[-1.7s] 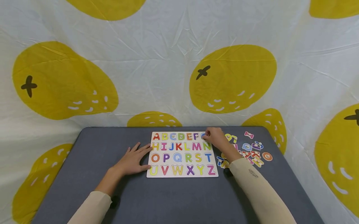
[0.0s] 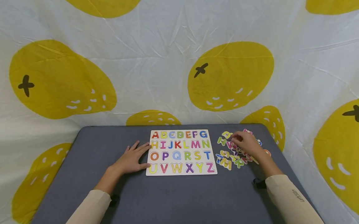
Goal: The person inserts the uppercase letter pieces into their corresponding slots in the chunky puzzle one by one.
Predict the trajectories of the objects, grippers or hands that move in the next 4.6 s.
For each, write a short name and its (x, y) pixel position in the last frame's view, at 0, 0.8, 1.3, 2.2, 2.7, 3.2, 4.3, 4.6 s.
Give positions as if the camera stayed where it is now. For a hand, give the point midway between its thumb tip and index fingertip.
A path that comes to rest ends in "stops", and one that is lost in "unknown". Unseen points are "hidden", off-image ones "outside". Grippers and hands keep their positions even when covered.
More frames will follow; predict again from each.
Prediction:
yellow letter H piece: (255, 160) (255, 160) (255, 160) (255, 160) (255, 159) (242, 153) (178, 148) (165, 145)
right hand: (235, 140) (236, 151) (246, 154) (260, 157) (260, 159) (247, 153) (183, 149) (170, 145)

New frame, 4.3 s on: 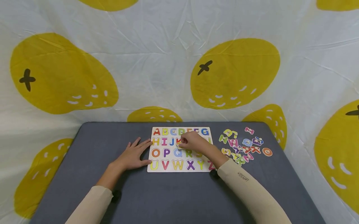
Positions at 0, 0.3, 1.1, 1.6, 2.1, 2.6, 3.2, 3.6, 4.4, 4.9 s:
yellow letter H piece: (179, 145) (166, 143) (159, 140) (155, 141) stops
right hand: (184, 146) (172, 143) (163, 139) (159, 141) (157, 142) (159, 141) (174, 141) (192, 138) (246, 131) (254, 131)

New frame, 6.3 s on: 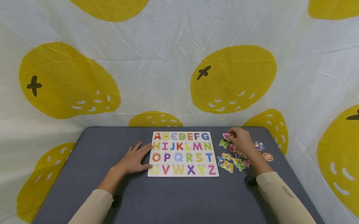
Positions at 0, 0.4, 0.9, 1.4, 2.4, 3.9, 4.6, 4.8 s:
pink letter I piece: (227, 136) (208, 139) (180, 145) (166, 146) stops
right hand: (231, 136) (210, 139) (182, 144) (168, 145) (167, 143) (247, 138) (265, 144) (265, 144)

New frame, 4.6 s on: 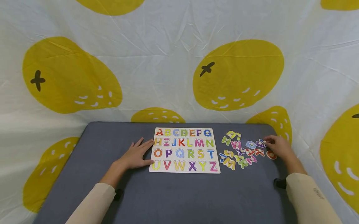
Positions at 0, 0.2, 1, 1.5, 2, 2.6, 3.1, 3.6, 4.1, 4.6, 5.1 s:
blue letter J piece: (264, 142) (264, 142) (254, 139) (235, 139) (214, 140) (188, 142) (175, 142) stops
right hand: (268, 142) (269, 142) (259, 140) (240, 141) (217, 141) (190, 142) (178, 143) (179, 143) (178, 143) (185, 140) (213, 138)

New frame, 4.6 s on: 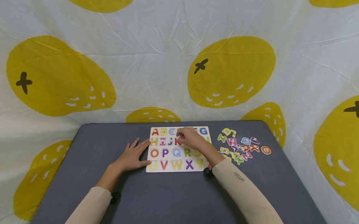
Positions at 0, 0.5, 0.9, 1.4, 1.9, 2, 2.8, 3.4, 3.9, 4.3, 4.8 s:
red letter K piece: (254, 148) (254, 148) (254, 148) (254, 148) (253, 148) (253, 148) (244, 144) (222, 141) (197, 140) (182, 141) (178, 141)
right hand: (181, 139) (209, 136) (238, 139) (257, 144) (259, 148) (259, 148) (248, 143) (224, 141) (199, 140) (185, 141) (178, 141)

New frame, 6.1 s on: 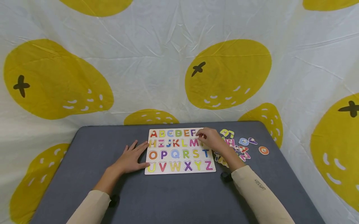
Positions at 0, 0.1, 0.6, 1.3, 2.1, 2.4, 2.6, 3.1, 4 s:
yellow-green letter L piece: (232, 134) (232, 134) (232, 134) (231, 134) (223, 135) (215, 138) (209, 138) (193, 141) (183, 142)
right hand: (201, 138) (206, 137) (230, 133) (235, 135) (227, 137) (220, 139) (214, 140) (198, 143) (185, 144)

